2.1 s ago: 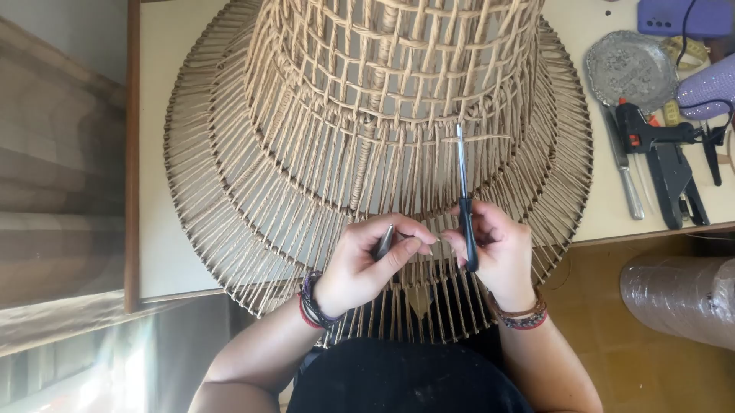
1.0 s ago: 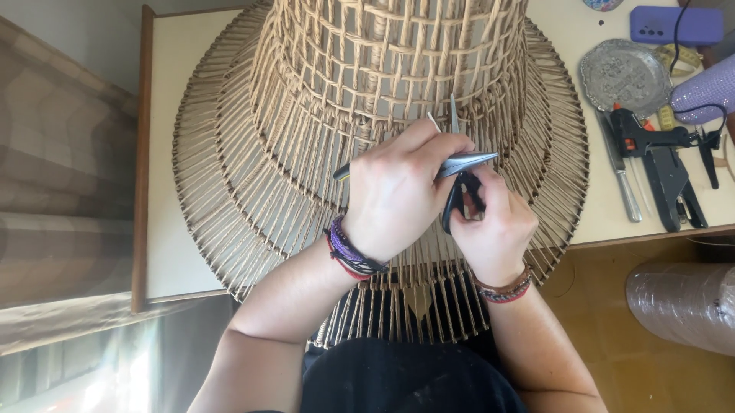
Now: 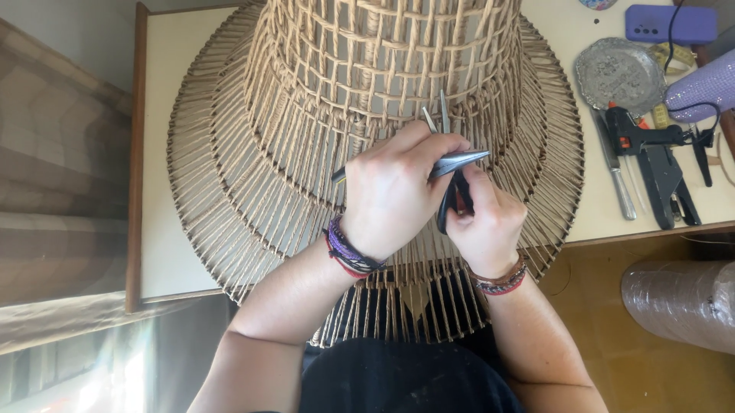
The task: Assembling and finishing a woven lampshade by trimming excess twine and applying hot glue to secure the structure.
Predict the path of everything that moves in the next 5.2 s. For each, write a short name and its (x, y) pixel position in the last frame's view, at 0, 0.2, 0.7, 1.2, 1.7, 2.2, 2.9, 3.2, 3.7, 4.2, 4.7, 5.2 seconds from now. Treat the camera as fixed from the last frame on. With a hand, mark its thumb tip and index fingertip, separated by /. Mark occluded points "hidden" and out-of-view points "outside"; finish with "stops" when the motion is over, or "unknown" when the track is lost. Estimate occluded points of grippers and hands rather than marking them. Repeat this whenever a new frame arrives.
black-handled scissors: (452, 176) (454, 159) (450, 156) (511, 225) (602, 218) (676, 201) (576, 194) stops
yellow and black needle-nose pliers: (438, 166) (440, 170) (439, 199) (438, 219) (604, 197) (680, 176) (600, 179) stops
long strand of tan twine: hidden hidden hidden hidden hidden (712, 245) (712, 245) (712, 245) (712, 245) (734, 271) outside outside
left hand: (451, 152)/(461, 148) (452, 150)/(462, 147) (447, 167)/(461, 164) (470, 200)/(477, 189) (631, 198)/(634, 183) (695, 148)/(697, 146) (598, 169)/(563, 156) (704, 167)/(702, 164) outside outside outside outside
right hand: (472, 204)/(467, 172) (471, 196)/(472, 176) (463, 181)/(466, 173) (486, 236)/(517, 222) (594, 242)/(615, 232) (645, 199)/(646, 193) outside outside outside outside outside outside

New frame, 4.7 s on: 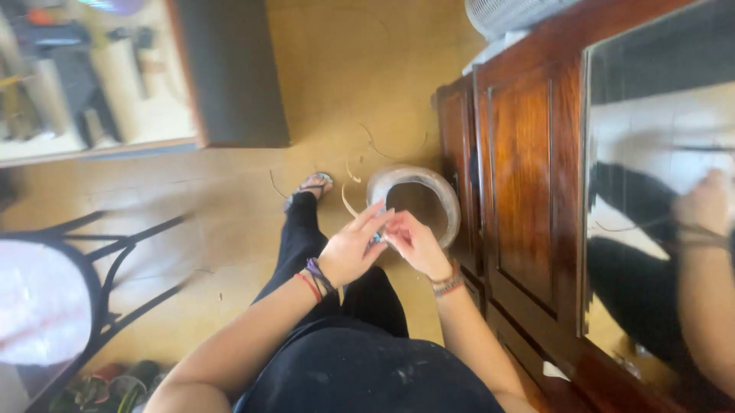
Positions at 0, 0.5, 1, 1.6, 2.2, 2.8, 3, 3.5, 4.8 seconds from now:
long strand of tan twine: (351, 206) (284, 261) (174, 228) (190, 290) (192, 284) (218, 240) (180, 275) (158, 251) (186, 262)
left hand: (384, 243)/(393, 213) (142, 276)/(154, 275) outside/(3, 302) outside outside (29, 268)/(56, 264) outside outside outside
right hand: (387, 236)/(387, 226) (264, 400)/(264, 397) outside outside outside outside outside outside outside

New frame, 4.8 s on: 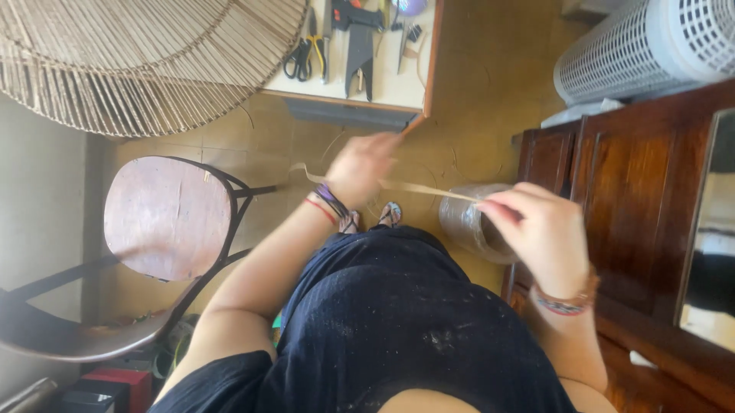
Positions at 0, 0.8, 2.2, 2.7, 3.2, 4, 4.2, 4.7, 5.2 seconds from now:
black-handled scissors: (300, 55) (300, 55) (300, 55) (306, 41) (396, 125) (516, 186) (494, 167) (476, 186) (470, 157)
long strand of tan twine: (431, 190) (359, 124) (222, 70) (386, 132) (453, 157) (453, 157) (453, 157) (445, 182) (360, 179)
left hand: (395, 154)/(401, 140) (292, 140)/(303, 132) (223, 64)/(228, 79) (246, 58)/(252, 70) (411, 106)/(406, 120) (492, 200)/(496, 197) (463, 187)/(467, 185) (448, 185)/(452, 171) (457, 166)/(452, 170)
right hand: (482, 201)/(486, 204) (416, 105)/(420, 107) (291, 60)/(305, 57) (287, 45)/(290, 60) (388, 140)/(410, 126) (506, 192)/(519, 188) (490, 175)/(501, 170) (480, 193)/(477, 177) (467, 172)/(478, 148)

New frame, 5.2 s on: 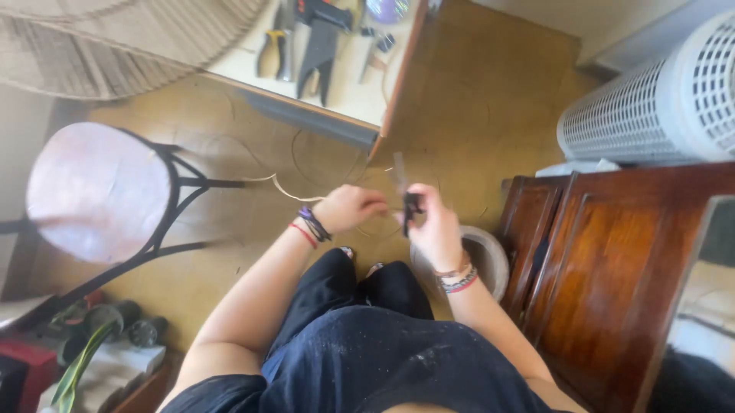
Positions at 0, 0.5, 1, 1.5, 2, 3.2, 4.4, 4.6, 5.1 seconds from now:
black-handled scissors: (407, 200) (393, 163) (374, 194) (289, 216) (232, 229) (267, 234) (316, 268) (358, 248) (328, 94)
long strand of tan twine: (301, 197) (339, 186) (320, 191) (306, 201) (301, 228) (307, 207) (355, 247) (379, 230) (328, 116)
left hand: (387, 207)/(384, 210) (208, 203)/(220, 219) (99, 174)/(102, 200) (117, 189)/(131, 207) (170, 220)/(174, 234) (150, 203)/(174, 208) (262, 233)/(278, 246) (303, 208)/(316, 215) (250, 66)/(266, 72)
right hand: (396, 217)/(412, 191) (376, 198)/(396, 165) (348, 225)/(379, 201) (250, 231)/(276, 212) (208, 246)/(221, 221) (235, 249)/(266, 233) (270, 301)/(295, 280) (315, 262)/(325, 261) (325, 122)/(338, 101)

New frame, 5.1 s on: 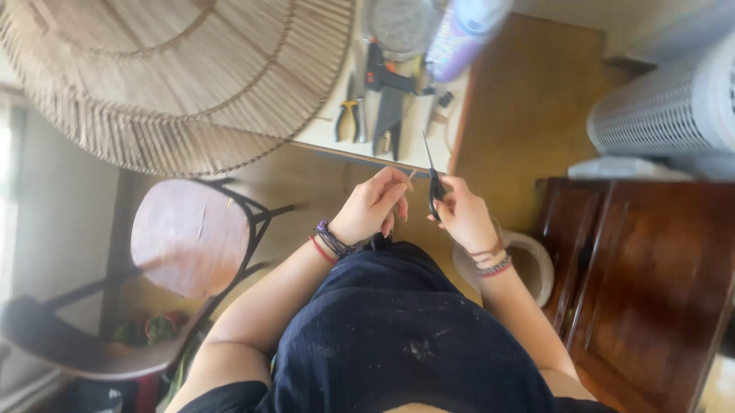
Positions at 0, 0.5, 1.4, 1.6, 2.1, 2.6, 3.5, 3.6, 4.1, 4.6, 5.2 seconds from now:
black-handled scissors: (433, 177) (359, 134) hidden hidden (341, 124) stops
yellow and black needle-nose pliers: (349, 106) (347, 106) (293, 53) (281, 57) (276, 64) (270, 65) (313, 84) (317, 87) (313, 90) (341, 97) (343, 100)
long strand of tan twine: (411, 174) (283, 159) hidden hidden (110, 18) (155, 28) (232, 52) (236, 51) (239, 51) (262, 59) (251, 46)
left hand: (400, 187)/(410, 188) (341, 132)/(327, 126) (283, 81)/(277, 96) (279, 80)/(274, 89) (109, 30)/(140, 33) (153, 37)/(169, 52) (233, 70)/(241, 81) (238, 69)/(245, 81) (235, 66)/(244, 78) (254, 66)/(263, 67) (246, 50)/(248, 55)
right hand: (437, 203)/(442, 183) (353, 150)/(360, 135) (312, 78)/(319, 85) (256, 50)/(248, 57) (280, 93)/(255, 89) (286, 82)/(248, 44) (323, 91)/(308, 70) (323, 89)/(312, 77) (316, 96)/(309, 81) (330, 122)/(333, 125) (394, 88)/(391, 74)

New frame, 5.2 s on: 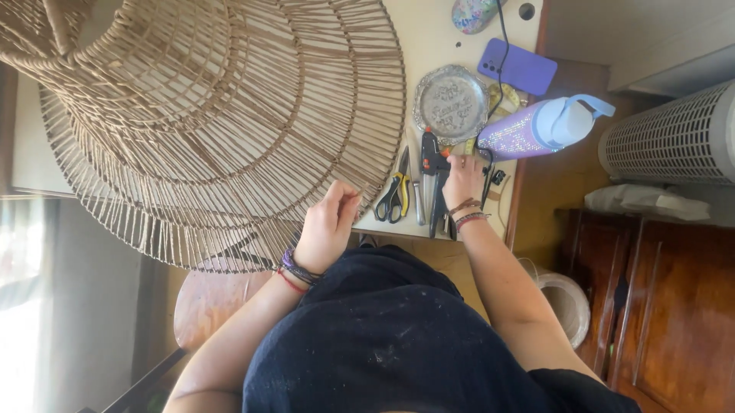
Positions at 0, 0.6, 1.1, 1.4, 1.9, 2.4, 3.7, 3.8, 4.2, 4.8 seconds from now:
black and orange hot glue gun: (433, 155) (431, 141) (451, 126) (464, 137) (428, 197) (411, 214) (385, 227) (397, 219) (401, 208) (399, 207)
long strand of tan twine: (359, 195) (361, 179) (359, 176) (362, 179) (358, 184) (331, 189) (301, 162) (302, 180) (334, 195) (342, 197)
left hand: (356, 200)/(356, 203) (354, 191)/(355, 195) (351, 186)/(352, 188) (356, 187)/(356, 190) (359, 192)/(364, 196) (324, 198)/(336, 202) (288, 180)/(309, 164) (297, 199)/(305, 182) (330, 211)/(332, 200) (336, 210)/(341, 202)
right hand: (451, 174)/(448, 163) (444, 158)/(443, 140) (445, 136)/(450, 146) (463, 155)/(466, 154) (434, 213)/(432, 185) (425, 221)/(421, 205) (401, 234)/(398, 234) (414, 228)/(404, 219) (415, 217)/(404, 206) (412, 214)/(402, 209)

